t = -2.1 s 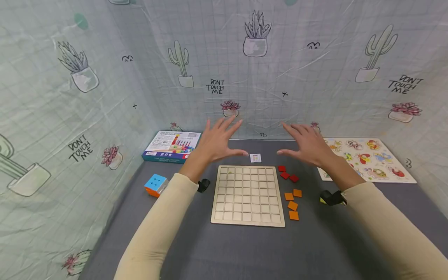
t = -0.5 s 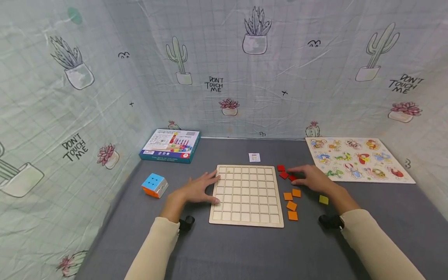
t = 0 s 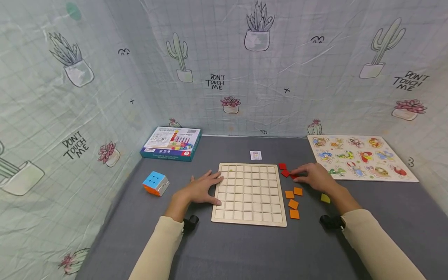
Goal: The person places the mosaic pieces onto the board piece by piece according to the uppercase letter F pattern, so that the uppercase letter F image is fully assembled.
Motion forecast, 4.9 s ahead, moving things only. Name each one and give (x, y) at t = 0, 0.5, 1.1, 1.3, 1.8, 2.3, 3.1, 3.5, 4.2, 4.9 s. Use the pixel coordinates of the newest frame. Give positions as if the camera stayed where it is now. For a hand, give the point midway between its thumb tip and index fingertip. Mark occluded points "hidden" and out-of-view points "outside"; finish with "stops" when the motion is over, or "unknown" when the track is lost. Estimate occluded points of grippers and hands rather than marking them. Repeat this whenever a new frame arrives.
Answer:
red square mosaic tile: (293, 176) (291, 172) (266, 163) (254, 165) (242, 172) (239, 174) stops
right hand: (291, 177) (289, 170) (265, 165) (254, 167) (240, 172) (238, 175) (239, 176) (239, 176) (244, 170) (284, 167)

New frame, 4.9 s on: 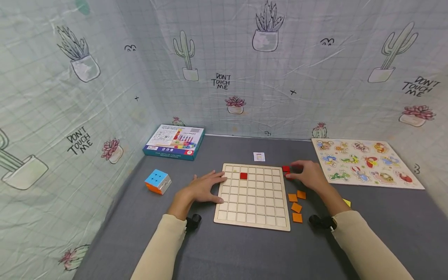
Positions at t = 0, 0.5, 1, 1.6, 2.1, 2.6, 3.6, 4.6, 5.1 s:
red square mosaic tile: (288, 175) (289, 175) (289, 175) (289, 175) (289, 175) (289, 174) (285, 169) (252, 175) (250, 176)
right hand: (288, 170) (288, 174) (288, 175) (288, 175) (288, 175) (288, 175) (284, 170) (251, 176) (249, 177)

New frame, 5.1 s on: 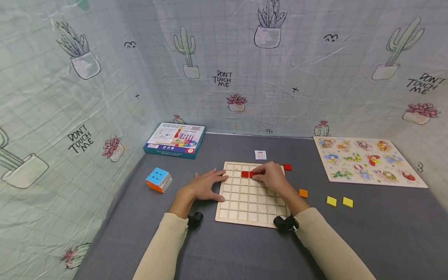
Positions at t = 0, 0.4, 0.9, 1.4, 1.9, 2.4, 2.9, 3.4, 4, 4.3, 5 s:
right hand: (251, 175) (251, 176) (251, 176) (251, 176) (252, 176) (270, 170) (284, 166) (285, 166) (286, 168) (287, 168) (281, 166)

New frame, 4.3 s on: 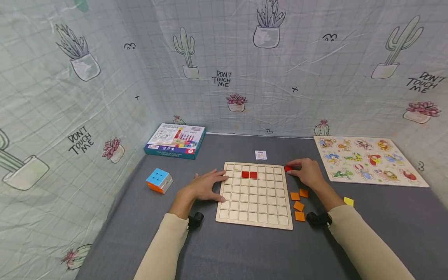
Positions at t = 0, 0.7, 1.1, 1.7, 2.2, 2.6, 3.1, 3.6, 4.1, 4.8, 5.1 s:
red square mosaic tile: (288, 168) (283, 165) (270, 170) (262, 175) stops
right hand: (287, 168) (282, 165) (269, 171) (260, 175) (260, 176) (260, 176) (260, 176) (277, 175) (298, 192) stops

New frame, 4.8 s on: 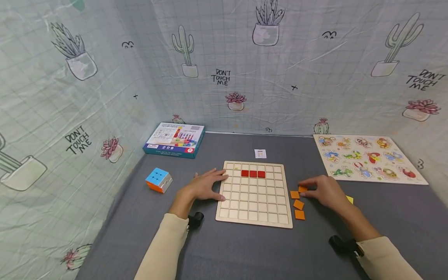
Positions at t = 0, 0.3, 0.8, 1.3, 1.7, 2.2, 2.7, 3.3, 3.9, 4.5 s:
orange square mosaic tile: (302, 189) (302, 189) (286, 178) (255, 180) (246, 180) stops
right hand: (298, 191) (298, 190) (284, 180) (255, 181) (245, 180) (243, 181) (243, 181) (243, 182) (244, 182) (247, 181)

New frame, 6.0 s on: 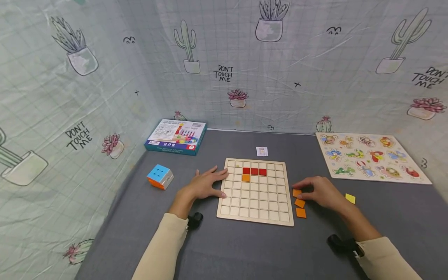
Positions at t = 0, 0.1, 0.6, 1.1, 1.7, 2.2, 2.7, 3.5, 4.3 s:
orange square mosaic tile: (297, 193) (297, 193) (297, 193) (293, 187) (262, 184) (246, 185) stops
right hand: (294, 193) (294, 193) (294, 193) (290, 186) (260, 185) (245, 186) stops

